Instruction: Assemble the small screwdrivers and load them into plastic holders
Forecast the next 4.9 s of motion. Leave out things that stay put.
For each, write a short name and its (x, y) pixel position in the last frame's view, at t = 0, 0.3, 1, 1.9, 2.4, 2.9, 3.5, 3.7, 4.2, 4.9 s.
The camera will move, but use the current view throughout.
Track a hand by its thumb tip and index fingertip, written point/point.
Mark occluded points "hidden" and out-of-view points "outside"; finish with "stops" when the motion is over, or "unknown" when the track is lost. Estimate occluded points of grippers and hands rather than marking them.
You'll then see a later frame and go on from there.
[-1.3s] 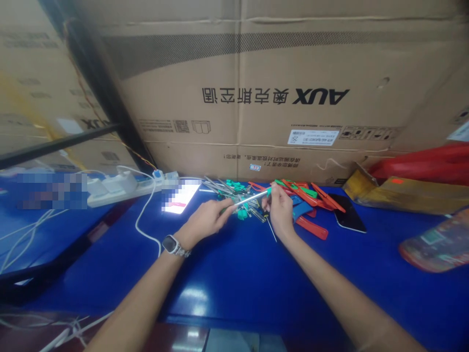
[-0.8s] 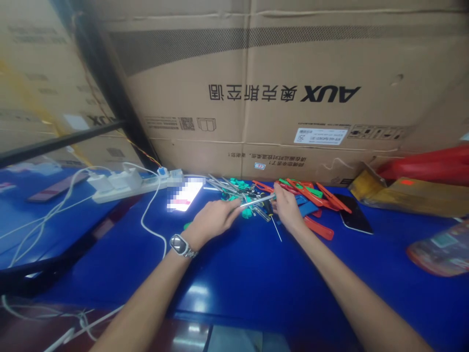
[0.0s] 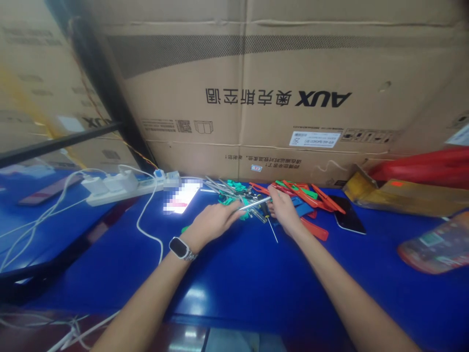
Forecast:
green utility lighter with metal tube: (240, 209) (243, 211) (239, 208) (237, 202) (240, 208) (243, 208) (247, 209) (247, 208) (250, 204) (250, 206)
green nozzle collar: hidden (279, 199) hidden hidden hidden (245, 207) (245, 207) (246, 206) (250, 203) (243, 190)
left hand: (243, 213)/(239, 212) (243, 214)/(235, 220) (238, 211)/(231, 216) (238, 207)/(234, 215) (238, 219)/(240, 202) (238, 220)/(232, 215) (238, 221)/(236, 224) (239, 221)/(237, 224) (249, 214)/(250, 210) (249, 213)/(251, 210)
right hand: (266, 184)/(273, 200) (276, 180)/(280, 203) (264, 185)/(268, 199) (246, 197)/(245, 197) (231, 208)/(237, 212) (246, 195)/(255, 210) (246, 197)/(255, 215) (245, 195)/(252, 215) (253, 194)/(245, 206) (248, 198)/(251, 201)

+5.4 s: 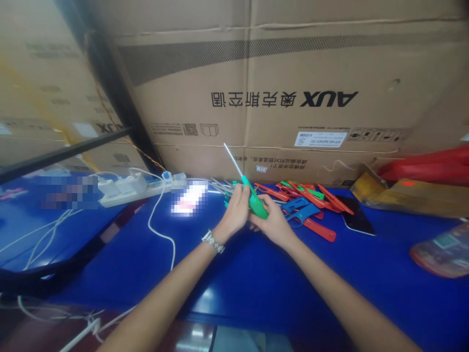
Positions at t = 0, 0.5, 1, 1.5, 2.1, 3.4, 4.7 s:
green utility lighter with metal tube: (251, 196) (248, 176) (246, 178) (245, 175) (243, 183) (254, 185) (254, 185)
small green plastic piece: hidden (203, 250) (203, 250) (203, 250) (203, 250) (227, 235) (245, 224)
left hand: (246, 186)/(248, 196) (239, 180)/(245, 179) (232, 184)/(241, 184) (245, 184)/(249, 180) (249, 191)/(249, 193) (209, 190)/(214, 188) (230, 200)/(235, 199)
right hand: (245, 215)/(252, 203) (257, 186)/(255, 175) (256, 184)/(255, 176) (257, 179)/(254, 176) (256, 185)/(253, 183) (223, 239)/(227, 236) (253, 207)/(255, 206)

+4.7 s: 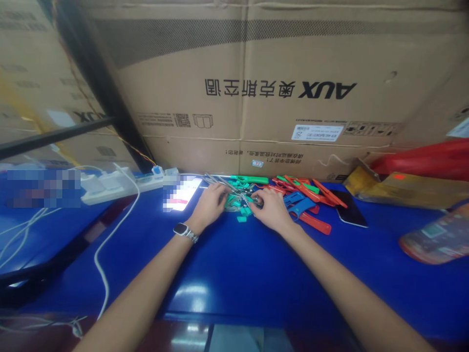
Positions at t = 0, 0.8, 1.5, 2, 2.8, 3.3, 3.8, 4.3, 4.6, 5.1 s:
blue plastic handle shell: (300, 207) hidden hidden (267, 206) (248, 229) stops
metal nozzle tube with wires: hidden hidden hidden hidden hidden hidden (226, 162) (212, 162) (210, 161) (203, 186)
small dark lighter fuel cartridge: hidden hidden hidden hidden hidden hidden hidden (257, 200) (260, 197) (265, 214)
left hand: (226, 195)/(232, 194) (252, 201)/(254, 200) (284, 193)/(283, 195) (245, 212)/(254, 206) (224, 205)/(236, 200) (230, 189)/(237, 190) (234, 178)/(238, 182) (226, 172)/(238, 167) (222, 168)/(236, 162) (217, 197)/(229, 192)
right hand: (251, 202)/(252, 201) (286, 202)/(277, 200) (293, 222)/(288, 217) (272, 208)/(284, 207) (261, 210)/(267, 214) (252, 200)/(252, 199) (254, 199)/(252, 199) (247, 208)/(247, 193) (243, 199)/(246, 197) (254, 215)/(251, 214)

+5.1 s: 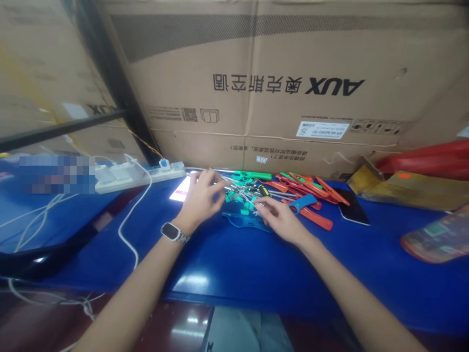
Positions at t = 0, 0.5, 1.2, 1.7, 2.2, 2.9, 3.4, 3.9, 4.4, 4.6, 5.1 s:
blue plastic handle shell: (248, 221) (241, 210) (242, 211) (243, 213) (244, 213) (243, 211) (241, 213) stops
metal nozzle tube with wires: (207, 178) (208, 184) (218, 194) (218, 194) (218, 195) (217, 194) (217, 193) (218, 193) (216, 194) stops
small dark lighter fuel cartridge: (267, 207) (263, 212) (258, 204) (261, 203) (261, 202) (258, 200) (256, 201) (258, 202) (256, 208) stops
left hand: (221, 189)/(232, 184) (222, 190)/(230, 189) (240, 201)/(226, 207) (238, 199)/(230, 203) (234, 194)/(233, 203) (235, 193)/(236, 195) (237, 194)/(236, 198) (240, 196)/(236, 202) (240, 196)/(232, 204) (237, 192)/(233, 204) (236, 194)/(236, 204)
right hand: (256, 207)/(253, 207) (249, 212)/(250, 209) (243, 203)/(239, 203) (246, 200)/(244, 199) (249, 195)/(246, 196) (245, 195)/(243, 191) (248, 197)/(242, 198) (249, 201)/(241, 189) (245, 205)/(239, 205) (243, 206)/(240, 201) (247, 203)/(242, 203)

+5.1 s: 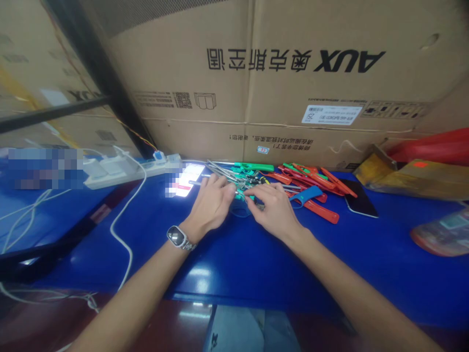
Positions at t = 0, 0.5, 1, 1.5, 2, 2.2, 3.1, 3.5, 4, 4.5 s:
metal nozzle tube with wires: (213, 187) (213, 186) (213, 187) (214, 189) (215, 192) (215, 191) (212, 194) (212, 195) (212, 196) (211, 199)
small dark lighter fuel cartridge: (258, 202) (256, 203) (258, 202) (254, 203) (258, 201) (259, 202) (265, 210) (272, 203) (266, 203) (263, 201)
left hand: (236, 187)/(236, 198) (239, 191)/(238, 198) (238, 189)/(236, 198) (239, 189)/(236, 198) (243, 195)/(250, 186) (240, 189)/(243, 188) (236, 195)/(231, 202) (233, 195)/(232, 197) (234, 195)/(230, 202) (238, 192)/(228, 203)
right hand: (248, 197)/(242, 198) (249, 198)/(241, 199) (251, 195)/(242, 193) (243, 201)/(237, 192) (243, 198)/(245, 203) (245, 199)/(247, 204) (264, 216)/(249, 202) (265, 206)/(260, 202) (258, 208)/(256, 203) (256, 206)/(254, 205)

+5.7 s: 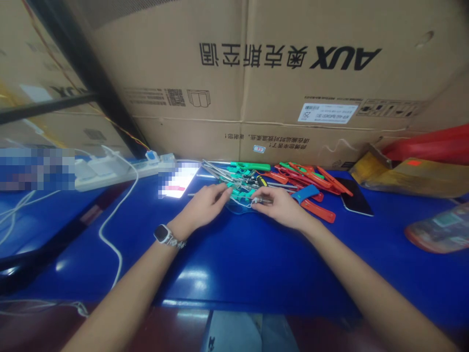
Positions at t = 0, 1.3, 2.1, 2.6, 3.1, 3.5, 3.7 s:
left hand: (233, 190)/(226, 203) (247, 210)/(242, 209) (237, 216)/(243, 205) (244, 206)/(243, 207) (239, 204)/(241, 208) (242, 206)/(242, 208) (243, 208)/(243, 207)

